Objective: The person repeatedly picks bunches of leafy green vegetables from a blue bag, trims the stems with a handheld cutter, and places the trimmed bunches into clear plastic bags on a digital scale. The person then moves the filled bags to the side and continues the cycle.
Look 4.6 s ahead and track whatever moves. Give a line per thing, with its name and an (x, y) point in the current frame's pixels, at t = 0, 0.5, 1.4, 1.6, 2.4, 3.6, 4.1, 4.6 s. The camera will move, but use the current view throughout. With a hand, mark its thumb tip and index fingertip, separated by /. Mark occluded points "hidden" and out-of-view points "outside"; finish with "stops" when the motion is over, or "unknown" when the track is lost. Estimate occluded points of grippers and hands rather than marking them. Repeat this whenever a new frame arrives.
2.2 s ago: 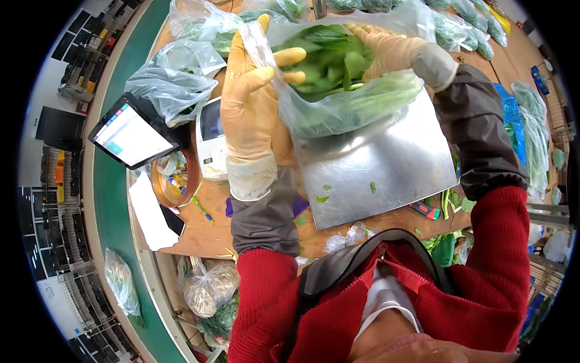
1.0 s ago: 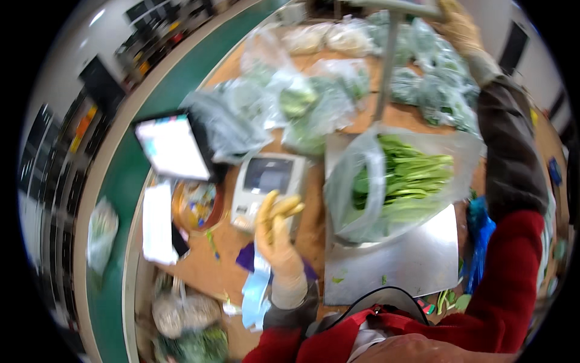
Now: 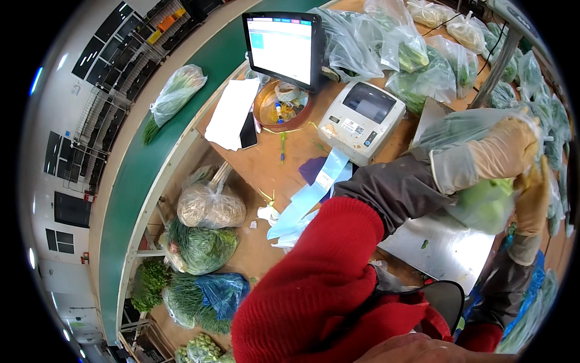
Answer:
clear plastic bag filled with greens: (476, 168) (459, 172) (450, 183) (447, 182) (435, 185) (441, 177) (448, 221) (456, 199)
white printed label: hidden hidden (344, 185) (344, 185) (334, 158) hidden (443, 188) (444, 165)
light blue label backing strip: (310, 198) (310, 198) (310, 198) (310, 198) (323, 204) (317, 206) stops
left hand: (536, 150)/(534, 144) (481, 177)/(484, 173) (495, 185)/(500, 171) (480, 177)/(482, 178) (338, 173)/(342, 168) (317, 145)/(319, 132) (474, 213)/(493, 204) (471, 214)/(473, 207)
right hand: (529, 173)/(532, 151) (517, 167)/(509, 156) (494, 179)/(492, 174) (493, 179)/(493, 179) (341, 173)/(348, 164) (428, 186)/(433, 171) outside outside/(412, 353)

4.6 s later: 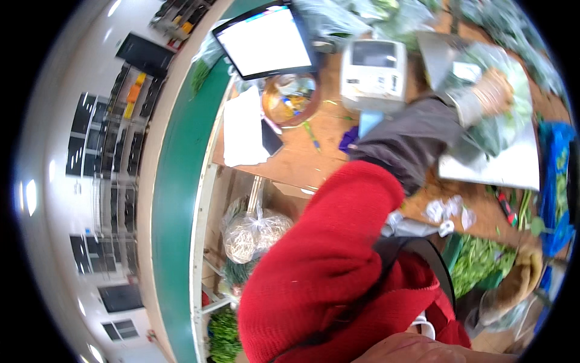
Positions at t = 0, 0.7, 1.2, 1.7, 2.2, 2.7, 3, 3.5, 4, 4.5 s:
clear plastic bag filled with greens: (489, 100) (303, 131) (178, 171) (198, 86) stops
translucent white plastic bag: hidden hidden (325, 214) (334, 208) (322, 194) (329, 206) (334, 225) (384, 258) (442, 281) (511, 270)
left hand: (507, 107)/(505, 101) (209, 106)/(212, 105) (174, 177)/(173, 174) (303, 213)/(309, 213) (329, 216)/(330, 214) (329, 228)/(328, 228) (322, 238)/(318, 226) (375, 270)/(369, 267) (401, 245)/(405, 234) (507, 260)/(526, 244)
right hand: (528, 274)/(532, 256) (442, 220)/(438, 210) (329, 210)/(345, 208) (338, 212)/(339, 214) (323, 218)/(327, 217) (330, 223)/(335, 222) (327, 239)/(336, 243) (411, 266)/(409, 267) (467, 327)/(475, 323) (533, 246)/(545, 235)

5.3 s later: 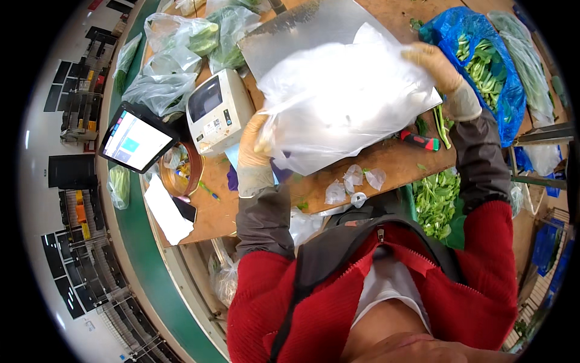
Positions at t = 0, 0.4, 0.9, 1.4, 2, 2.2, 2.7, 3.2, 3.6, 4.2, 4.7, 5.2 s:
translucent white plastic bag: (340, 100) (338, 80) (333, 57) (364, 43) (349, 39) (332, 60) (327, 36) (309, 26) stops
single leafy green stalk: (441, 123) (441, 123) (439, 118) (437, 115) (482, 93) (377, 130) (309, 31) (324, 20) stops
large blue plastic bag of greens: (478, 68) (478, 68) (478, 68) (478, 68) (478, 68) (478, 68) (478, 68) (482, 66) (481, 71) (466, 66) (469, 65) (472, 65)
left hand: (260, 115)/(274, 105) (271, 89)/(266, 80) (303, 83)/(297, 70) (376, 64)/(379, 56) (334, 35)/(333, 16) (293, 27)/(288, 24) (284, 18)/(275, 20) (466, 70)/(467, 67) (438, 48)/(427, 30) (404, 11)/(407, 15) (415, 18)/(409, 10) (424, 16)/(424, 20)
right hand: (404, 56)/(395, 52) (414, 51)/(407, 32) (356, 62)/(347, 53) (445, 145)/(450, 143) (541, 97)/(528, 86) (396, 43)/(384, 49) (329, 24)/(322, 27) (473, 77)/(469, 73) (447, 78)/(444, 73) (429, 63)/(429, 54) (454, 74)/(444, 73) (462, 66)/(444, 65)

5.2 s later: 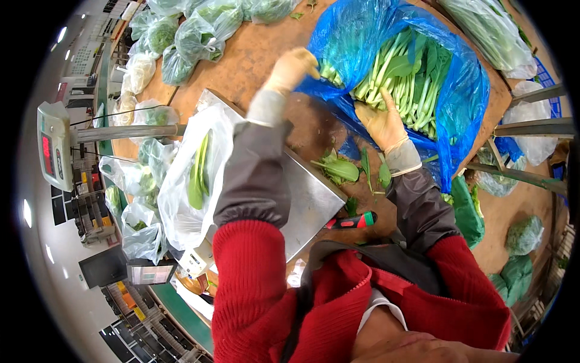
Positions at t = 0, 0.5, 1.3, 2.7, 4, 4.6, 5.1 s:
large blue plastic bag of greens: (399, 82) (397, 78) (385, 77) (408, 66) (406, 94) (380, 86) (386, 105)
bunch of leafy greens: hidden hidden hidden (378, 43) (406, 89) (396, 67) (436, 88)
left hand: (305, 54)/(310, 58) (309, 70)/(305, 65) (283, 29)/(280, 22) (349, 32)/(326, 47) (361, 87)/(366, 71) (304, 51)/(308, 47) (412, 125)/(392, 107)
right hand: (385, 93)/(365, 96) (391, 91)/(367, 88) (387, 85)/(362, 84) (367, 42)/(355, 45) (385, 100)/(383, 67) (439, 114)/(431, 73) (443, 132)/(452, 101)

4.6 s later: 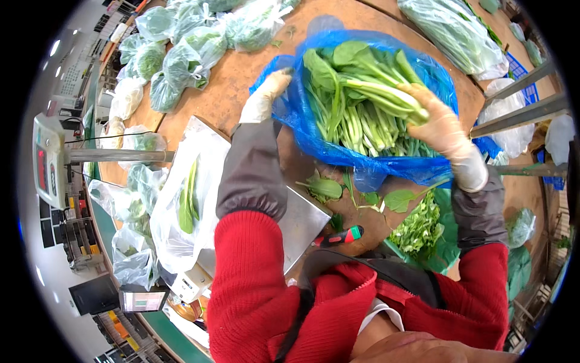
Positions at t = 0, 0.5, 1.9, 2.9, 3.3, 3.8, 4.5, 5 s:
large blue plastic bag of greens: (362, 104) (369, 125) stops
bunch of leafy greens: (372, 83) (408, 98) (435, 164) stops
bunch of leafy greens: hidden (367, 91) (365, 138) (358, 134) (360, 135) (366, 153) (358, 157) (362, 160)
left hand: (292, 74)/(295, 70) (391, 136)/(373, 122) (383, 162)/(381, 150) (355, 152)/(358, 139) (353, 145)/(356, 133) (377, 171)/(382, 158) (377, 184)/(375, 164) (369, 180)/(378, 167)
right hand: (415, 123)/(406, 87) (420, 139)/(427, 111) (442, 216)/(448, 194) (395, 167)/(409, 153) (385, 169)/(384, 166) (384, 192)/(394, 179) (394, 204)/(397, 190) (422, 149)/(422, 139)

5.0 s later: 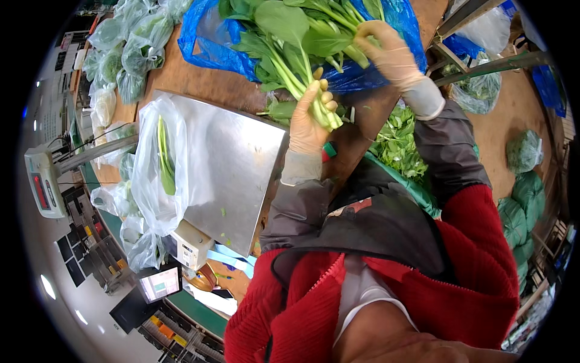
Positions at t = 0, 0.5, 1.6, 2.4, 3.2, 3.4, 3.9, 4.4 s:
left hand: (307, 85)/(318, 72) (307, 81)/(310, 62) (301, 81)/(305, 50) (308, 77)/(310, 58) (308, 87)/(308, 63) (313, 92)/(311, 64) (312, 92)/(306, 70) (321, 90)/(318, 70)
right hand: (361, 39)/(359, 31) (379, 55)/(376, 46) (431, 126)/(426, 117) (327, 75)/(332, 73) (397, 104)/(392, 87) (352, 86)/(348, 84) (407, 99)/(402, 88) (354, 85)/(347, 80)

